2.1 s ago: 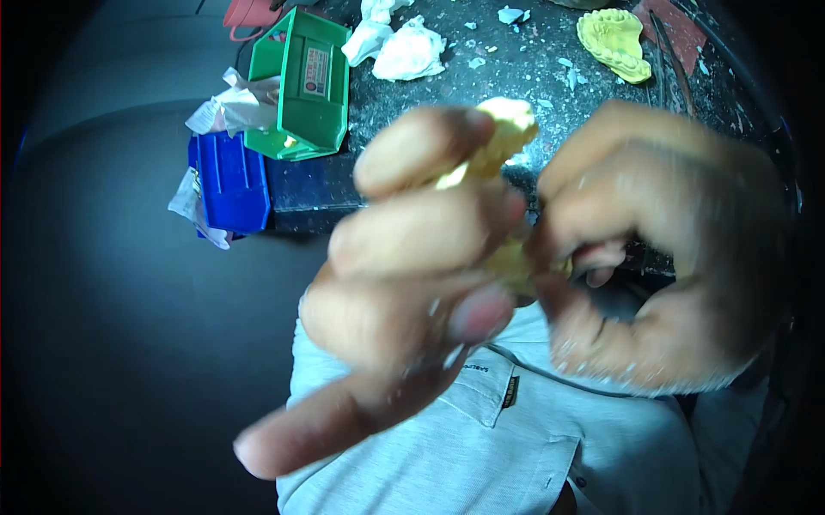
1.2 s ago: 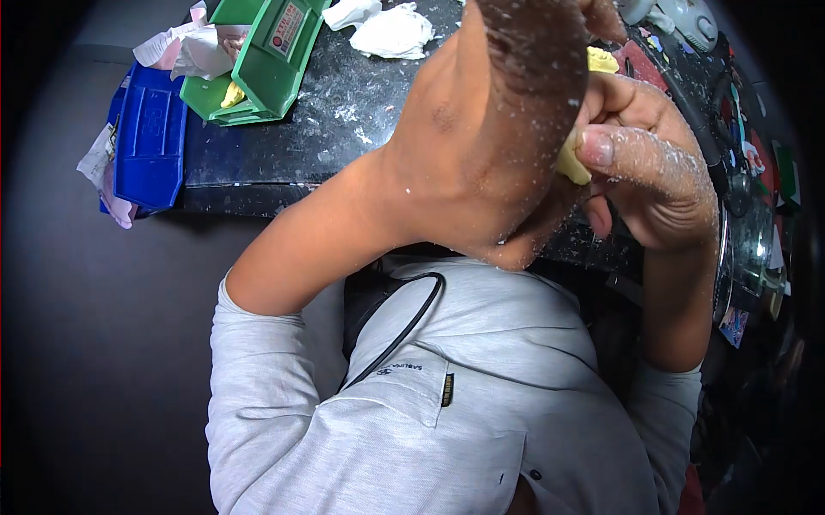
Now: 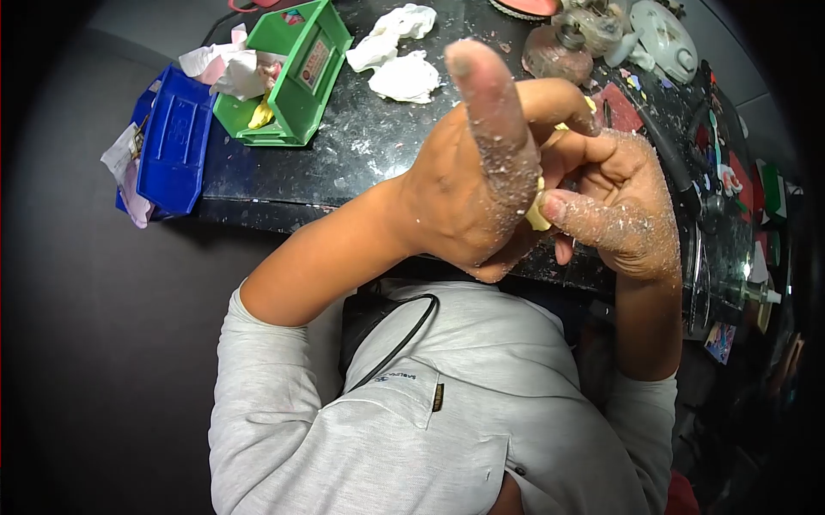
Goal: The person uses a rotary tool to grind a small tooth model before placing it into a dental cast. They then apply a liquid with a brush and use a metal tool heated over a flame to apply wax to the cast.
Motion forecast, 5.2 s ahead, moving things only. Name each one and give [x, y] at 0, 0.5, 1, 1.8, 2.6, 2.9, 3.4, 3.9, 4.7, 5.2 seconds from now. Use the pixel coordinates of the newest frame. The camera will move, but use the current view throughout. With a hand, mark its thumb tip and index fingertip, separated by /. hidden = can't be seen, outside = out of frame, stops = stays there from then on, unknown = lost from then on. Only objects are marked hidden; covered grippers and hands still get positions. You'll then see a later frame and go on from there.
yellow horseshoe-shaped dental cast: [538, 206] [569, 195] [586, 202] [572, 217] [574, 225] [560, 228] [560, 225] [558, 226] [549, 235] [569, 234]
left hand: [547, 216]/[552, 44] [556, 215]/[586, 102] [538, 195]/[472, 17] [548, 202]/[510, 22] [550, 201]/[513, 24] [535, 198]/[517, 26] [539, 202]/[526, 32] [543, 199]/[524, 23] [559, 201]/[529, 9] [558, 212]/[542, 22]
right hand: [543, 197]/[534, 179] [544, 214]/[530, 182] [546, 191]/[535, 180] [547, 178]/[534, 169] [547, 179]/[536, 171] [547, 182]/[535, 170] [550, 182]/[539, 170] stops

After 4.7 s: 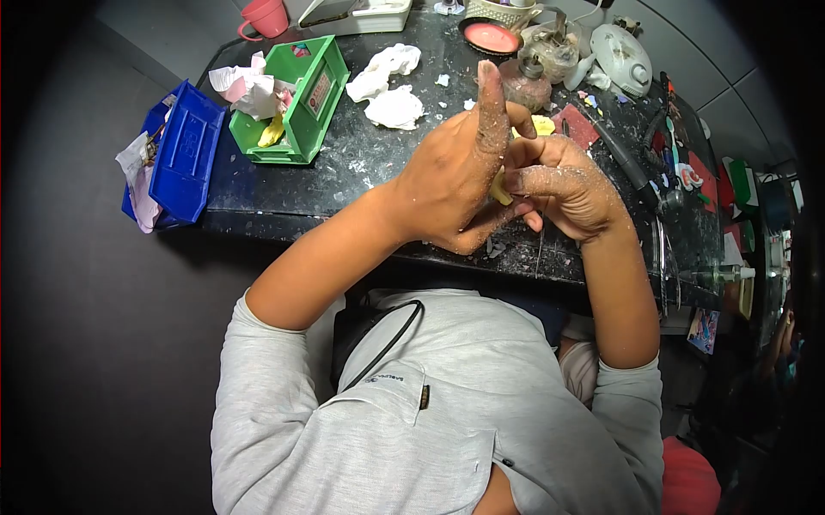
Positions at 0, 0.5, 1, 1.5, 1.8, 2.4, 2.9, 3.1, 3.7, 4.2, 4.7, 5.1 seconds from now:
yellow horseshoe-shaped dental cast: [500, 188] [513, 185] [526, 177] [501, 166] [493, 162] [493, 162] [493, 162] [493, 162] [493, 162] [493, 162] hidden hidden
small white tooth model: hidden hidden hidden hidden [513, 127] [502, 110] [499, 103] [496, 98] [501, 109] [513, 132] [513, 136] [517, 138]
gray rotary grinding handpiece: [623, 156] [623, 156] [623, 156] [623, 156] [623, 156] [613, 141] [624, 124] [636, 124] [613, 127] [549, 153] stops
left hand: [521, 197]/[484, 55] [521, 206]/[493, 62] [511, 199]/[493, 72] [496, 171]/[499, 138] [490, 138]/[513, 125] [496, 120]/[504, 107] [495, 109]/[507, 102] [490, 106]/[506, 99] [501, 117]/[510, 113] [490, 150]/[511, 128] [482, 152]/[513, 132] [482, 153]/[514, 131]
right hand: [511, 177]/[499, 174] [512, 176]/[499, 173] [511, 173]/[501, 170] [529, 129]/[534, 129] [521, 133]/[519, 131] [605, 139]/[619, 129] [619, 130]/[632, 123] [630, 116]/[639, 120] [592, 102]/[607, 124] [493, 163]/[542, 155] stops

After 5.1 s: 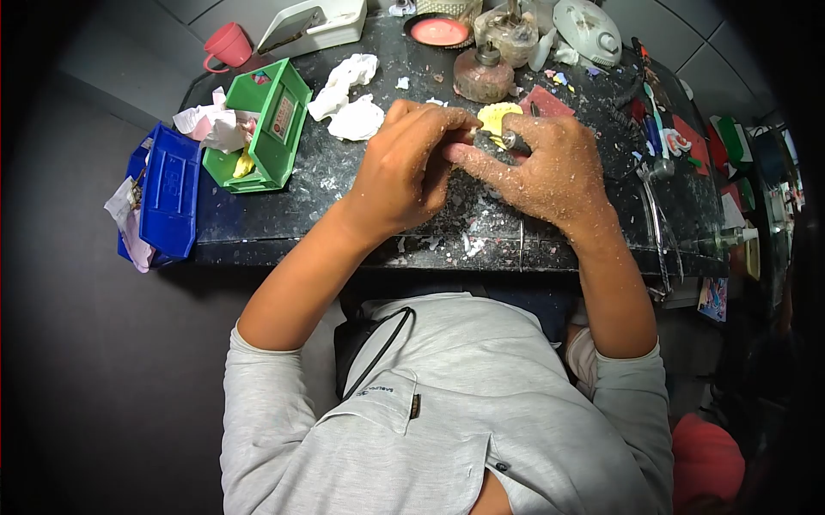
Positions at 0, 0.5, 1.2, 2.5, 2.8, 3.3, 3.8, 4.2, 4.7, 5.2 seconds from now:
right hand: [451, 166]/[509, 146] [462, 173]/[511, 146] [467, 178]/[511, 147] [466, 175]/[507, 147] [466, 174]/[505, 145] [461, 176]/[514, 159] [462, 173]/[513, 159] [463, 173]/[512, 160] [461, 175]/[518, 165] [461, 175]/[518, 165]

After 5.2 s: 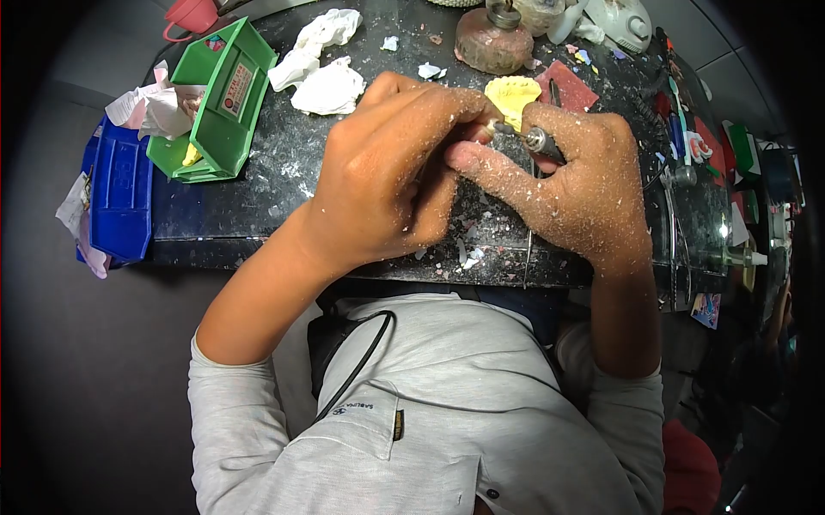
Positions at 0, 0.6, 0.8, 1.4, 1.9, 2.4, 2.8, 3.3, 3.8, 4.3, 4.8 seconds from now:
small white tooth model: [491, 125] [493, 125] [493, 126] [492, 125] [491, 125] [491, 125] [496, 123] [490, 112] [500, 94] [508, 93] [486, 94]
gray rotary grinding handpiece: [539, 140] [541, 139] [540, 139] [539, 139] [539, 139] [539, 140] [564, 137] [578, 173] [586, 169] [595, 163] [591, 169]
left hand: [448, 145]/[484, 115] [450, 146]/[483, 112] [450, 146]/[482, 114] [448, 146]/[482, 111] [443, 147]/[483, 112] [443, 149]/[486, 112] [466, 129]/[488, 106] [480, 122]/[496, 110] [474, 109]/[480, 77] [484, 121]/[501, 83] [462, 103]/[470, 79]
right hand: [465, 171]/[539, 162] [462, 168]/[536, 157] [462, 168]/[537, 161] [462, 168]/[540, 163] [463, 166]/[533, 153] [463, 166]/[530, 152] [483, 159]/[556, 163] [505, 131]/[508, 105] [511, 117]/[521, 93] [516, 109]/[521, 92] [522, 129]/[510, 106]

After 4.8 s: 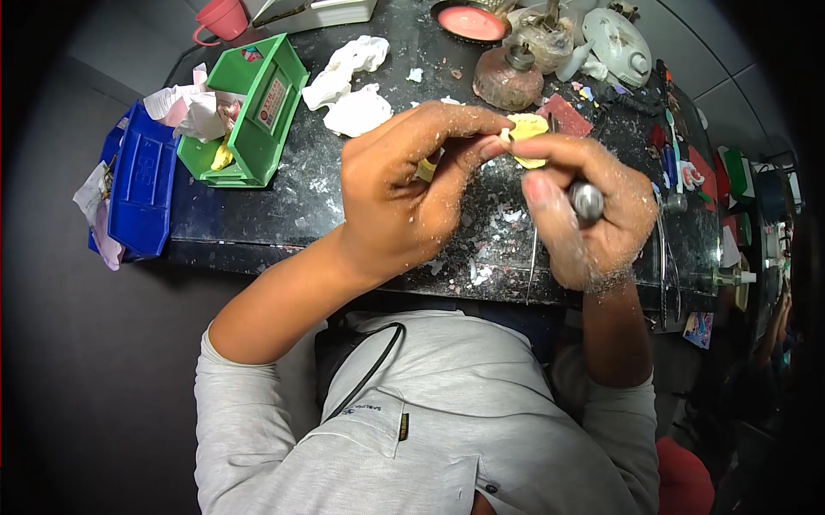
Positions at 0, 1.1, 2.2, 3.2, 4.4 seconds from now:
small white tooth model: [505, 135] [516, 170] stops
gray rotary grinding handpiece: [586, 200] [556, 180] stops
left hand: [485, 142]/[494, 122] [452, 165]/[502, 149] stops
right hand: [533, 166]/[525, 147] [481, 196]/[542, 187] stops

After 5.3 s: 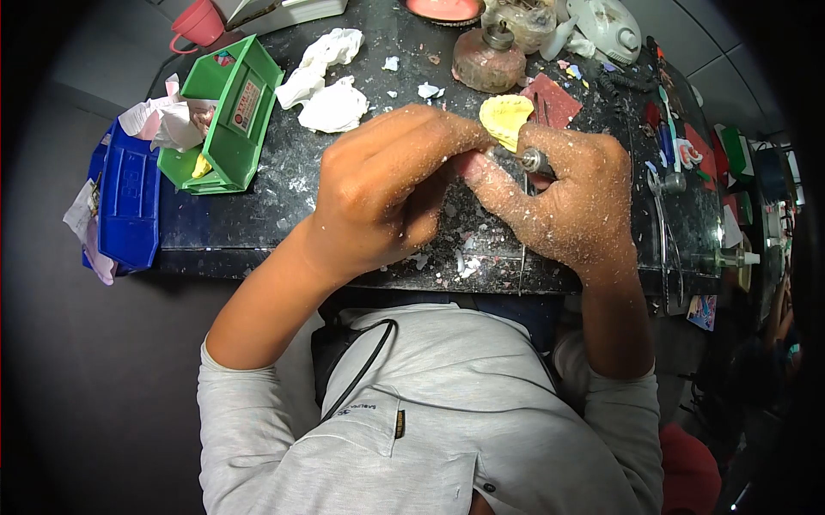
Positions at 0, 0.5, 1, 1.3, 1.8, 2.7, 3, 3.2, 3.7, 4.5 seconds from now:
yellow horseshoe-shaped dental cast: hidden hidden [426, 172] [426, 172] [426, 172] [426, 172] [426, 172] [426, 172] [427, 194] [476, 122]
small white tooth model: [490, 152] [488, 148] [451, 108] [441, 94] [433, 79] hidden hidden hidden hidden hidden
gray rotary grinding handpiece: [536, 162] [547, 160] [617, 101] [625, 112] [621, 118] [786, 343] stops
left hand: [428, 152]/[474, 136] [441, 154]/[475, 134] [447, 118]/[456, 100] [436, 103]/[453, 89] [421, 83]/[443, 83] [435, 98]/[427, 82] [429, 116]/[399, 118] [428, 119]/[388, 126] [454, 172]/[443, 153] [444, 95]/[446, 70]
right hand: [461, 180]/[533, 177] [470, 176]/[535, 171] [596, 94]/[610, 95] [607, 111]/[616, 103] [605, 117]/[614, 116] [495, 175]/[494, 162] [544, 139]/[546, 124] [581, 140]/[578, 131] [576, 119]/[588, 128] [480, 173]/[485, 107]

